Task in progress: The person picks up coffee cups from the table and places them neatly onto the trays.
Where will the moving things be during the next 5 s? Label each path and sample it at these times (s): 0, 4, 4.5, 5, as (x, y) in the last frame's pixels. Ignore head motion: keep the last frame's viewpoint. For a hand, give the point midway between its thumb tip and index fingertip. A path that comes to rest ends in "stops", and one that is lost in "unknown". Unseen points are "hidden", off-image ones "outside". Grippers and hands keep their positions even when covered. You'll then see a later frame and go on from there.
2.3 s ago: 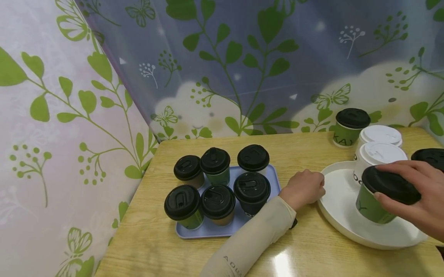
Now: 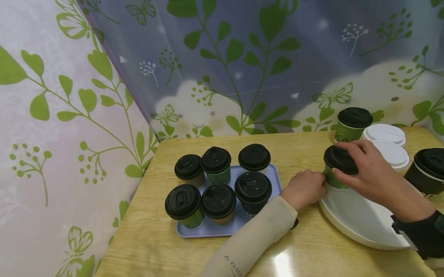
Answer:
green paper cup with black lid: (339, 166) (343, 185) stops
left hand: (315, 187) (335, 223) stops

